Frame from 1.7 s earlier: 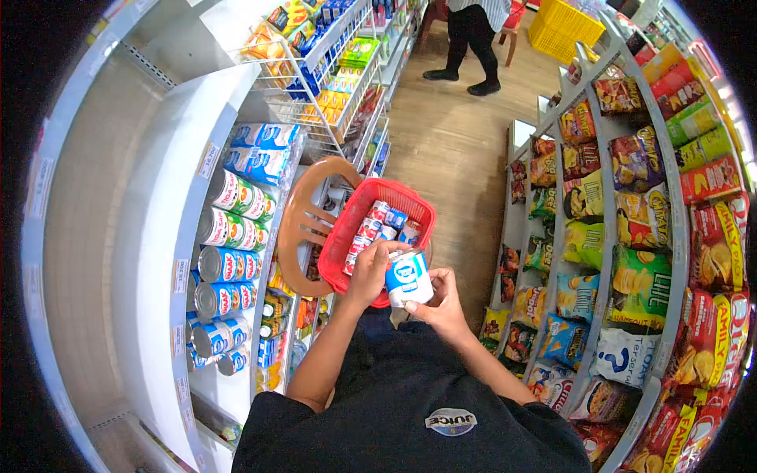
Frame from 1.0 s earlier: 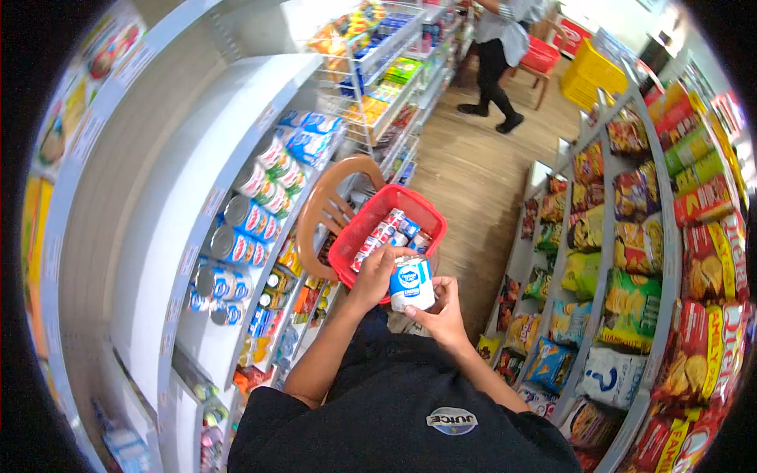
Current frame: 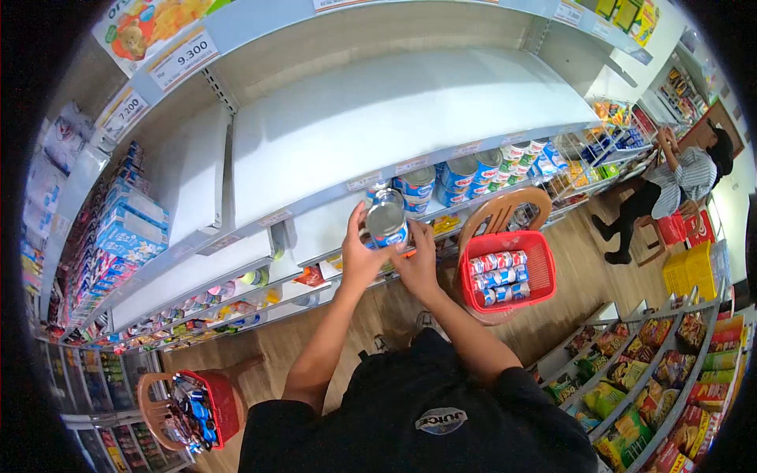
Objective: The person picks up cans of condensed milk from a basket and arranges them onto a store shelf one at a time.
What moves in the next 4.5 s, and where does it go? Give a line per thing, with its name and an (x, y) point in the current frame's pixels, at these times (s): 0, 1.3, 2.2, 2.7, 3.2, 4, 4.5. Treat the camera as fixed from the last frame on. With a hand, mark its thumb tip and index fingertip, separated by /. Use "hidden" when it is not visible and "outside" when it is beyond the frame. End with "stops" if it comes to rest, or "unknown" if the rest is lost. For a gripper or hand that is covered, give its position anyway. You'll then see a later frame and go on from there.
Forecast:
blue and white condensed milk can: (387, 222) (388, 195) stops
left hand: (402, 241)/(364, 201) (396, 207)/(366, 184) (390, 212)/(366, 184) (367, 255)/(356, 240) (392, 333)/(392, 326) (495, 287)/(489, 288) (511, 292)/(507, 280)
right hand: (393, 247)/(409, 216) (387, 211)/(406, 196) (387, 214)/(406, 199) (399, 242)/(423, 220) (466, 368)/(474, 373) (530, 340)/(532, 338) (526, 283)/(538, 280)

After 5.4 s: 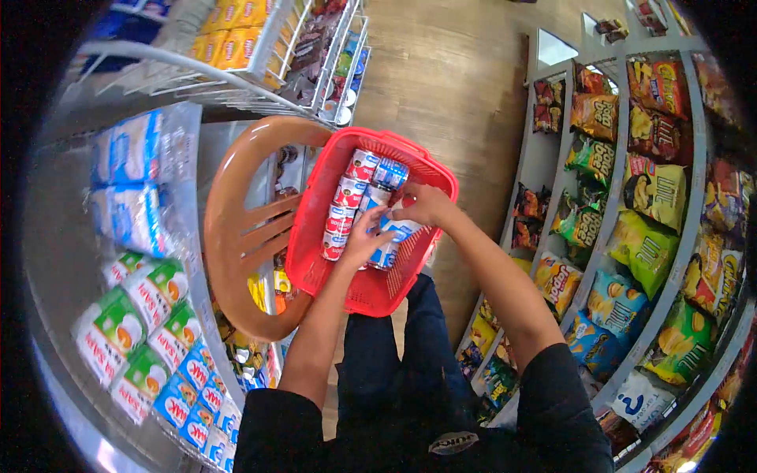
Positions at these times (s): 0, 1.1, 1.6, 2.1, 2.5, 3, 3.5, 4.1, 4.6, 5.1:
blue and white condensed milk can: (405, 203) (457, 452) outside (456, 472) (366, 469) (292, 468) (242, 436) (227, 429) (219, 417) (217, 415)
left hand: (394, 231)/(384, 201) outside outside outside outside outside (261, 458)/(238, 459) (247, 450)/(230, 453) (244, 447)/(227, 451) (246, 445)/(229, 444)
right hand: (395, 216)/(405, 195) outside/(463, 472) outside outside outside outside (258, 457)/(231, 454) (242, 450)/(215, 443) (235, 425)/(210, 418) (235, 421)/(208, 416)

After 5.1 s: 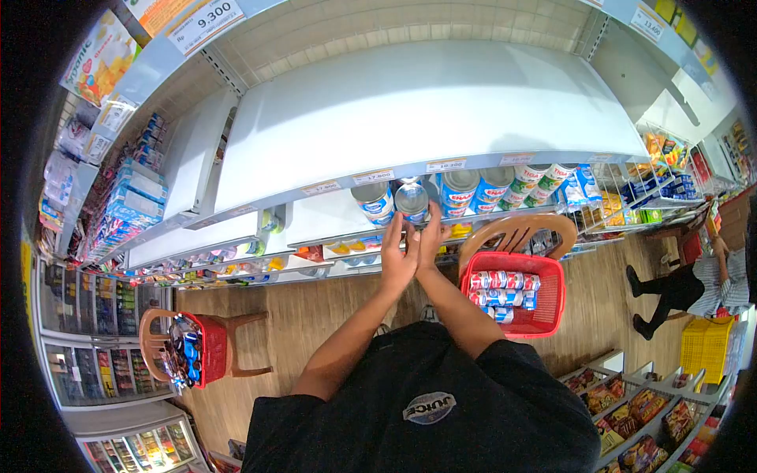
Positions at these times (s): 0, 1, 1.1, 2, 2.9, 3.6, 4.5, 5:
blue and white condensed milk can: (487, 313) (487, 313) (487, 313) (487, 313) (488, 313) (502, 308) (556, 375) (524, 365)
left hand: (416, 232)/(400, 211) (368, 312)/(371, 303) (359, 326)/(360, 322) (475, 314)/(469, 315) (483, 315)/(479, 315) (505, 297)/(492, 307) (574, 344)/(561, 352) (527, 359)/(529, 337)
right hand: (410, 220)/(432, 198) (422, 310)/(440, 291) (430, 346)/(442, 333) (495, 387)/(498, 388) (493, 311)/(496, 316) (511, 304)/(511, 304) (544, 388)/(569, 368) (510, 382)/(541, 353)

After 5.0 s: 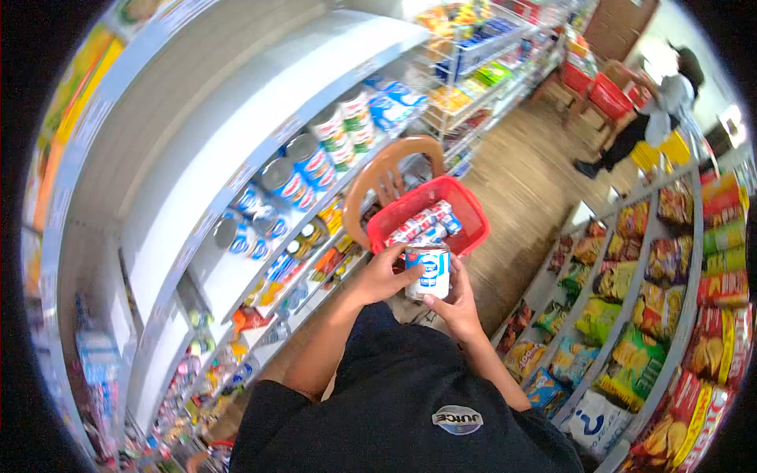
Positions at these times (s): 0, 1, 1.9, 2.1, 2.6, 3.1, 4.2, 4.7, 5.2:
blue and white condensed milk can: (428, 272) (252, 227) (254, 215) stops
left hand: (422, 264)/(420, 246) (261, 241)/(232, 212) (261, 214)/(233, 204) (261, 215)/(233, 204) (262, 223)/(241, 214) (252, 283)/(234, 270) (354, 298)/(357, 300) (422, 244)/(422, 249) (442, 250)/(437, 249)
right hand: (424, 295)/(443, 251) (267, 244)/(265, 208) (266, 232)/(266, 195) (265, 233)/(267, 198) (266, 234)/(268, 199) (260, 232)/(268, 199) (467, 353)/(471, 357) (468, 266)/(474, 257) (436, 240)/(443, 240)

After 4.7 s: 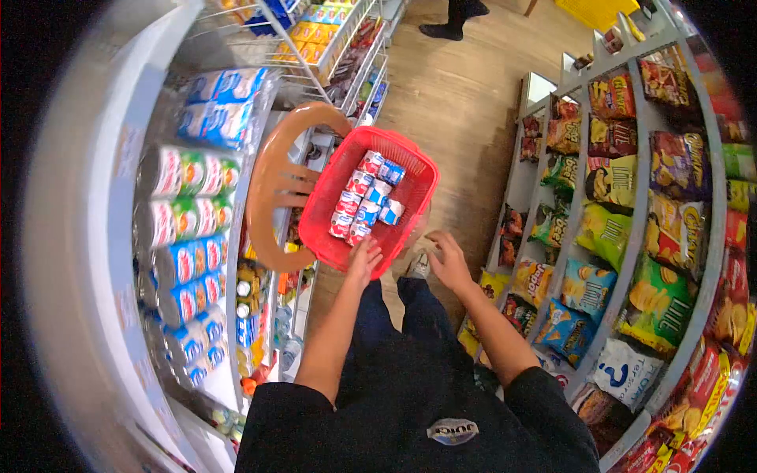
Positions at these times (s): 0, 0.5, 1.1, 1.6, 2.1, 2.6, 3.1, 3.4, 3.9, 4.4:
blue and white condensed milk can: (392, 212) (387, 213) (386, 223) (393, 240) (434, 296) (416, 340) (305, 400) (264, 410) (222, 380) (211, 364)
left hand: (365, 232)/(369, 231) (393, 211)/(389, 209) (374, 219)/(379, 220) (359, 232)/(362, 221) (384, 278)/(439, 237) (362, 353)/(397, 289) (283, 417)/(270, 382) (270, 429)/(239, 404) (232, 391)/(198, 390) (222, 374)/(189, 375)
right hand: (428, 249)/(431, 233) (383, 201)/(391, 195) (378, 205)/(387, 192) (411, 215)/(390, 230) (474, 277)/(410, 289) (454, 327)/(416, 318) (315, 427)/(298, 384) (275, 431)/(255, 402) (232, 389)/(208, 370) (223, 373)/(203, 356)

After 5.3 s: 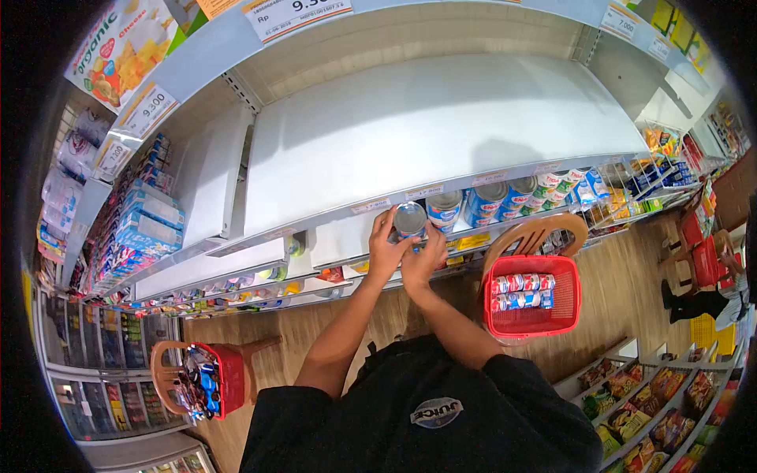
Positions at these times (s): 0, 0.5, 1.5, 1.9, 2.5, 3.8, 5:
blue and white condensed milk can: (546, 299) (546, 299) (546, 299) (546, 299) (546, 299) (560, 304) (593, 348)
left hand: (417, 237)/(396, 203) (416, 238)/(396, 206) (411, 348)/(412, 345) (456, 322)/(453, 321) (544, 295)/(540, 291) (564, 291)/(562, 290) (593, 325)/(594, 352)
right hand: (407, 238)/(429, 220) (410, 240)/(429, 225) (479, 411)/(480, 417) (500, 394)/(500, 395) (565, 313)/(556, 312) (574, 307)/(569, 311) (626, 341)/(611, 327)

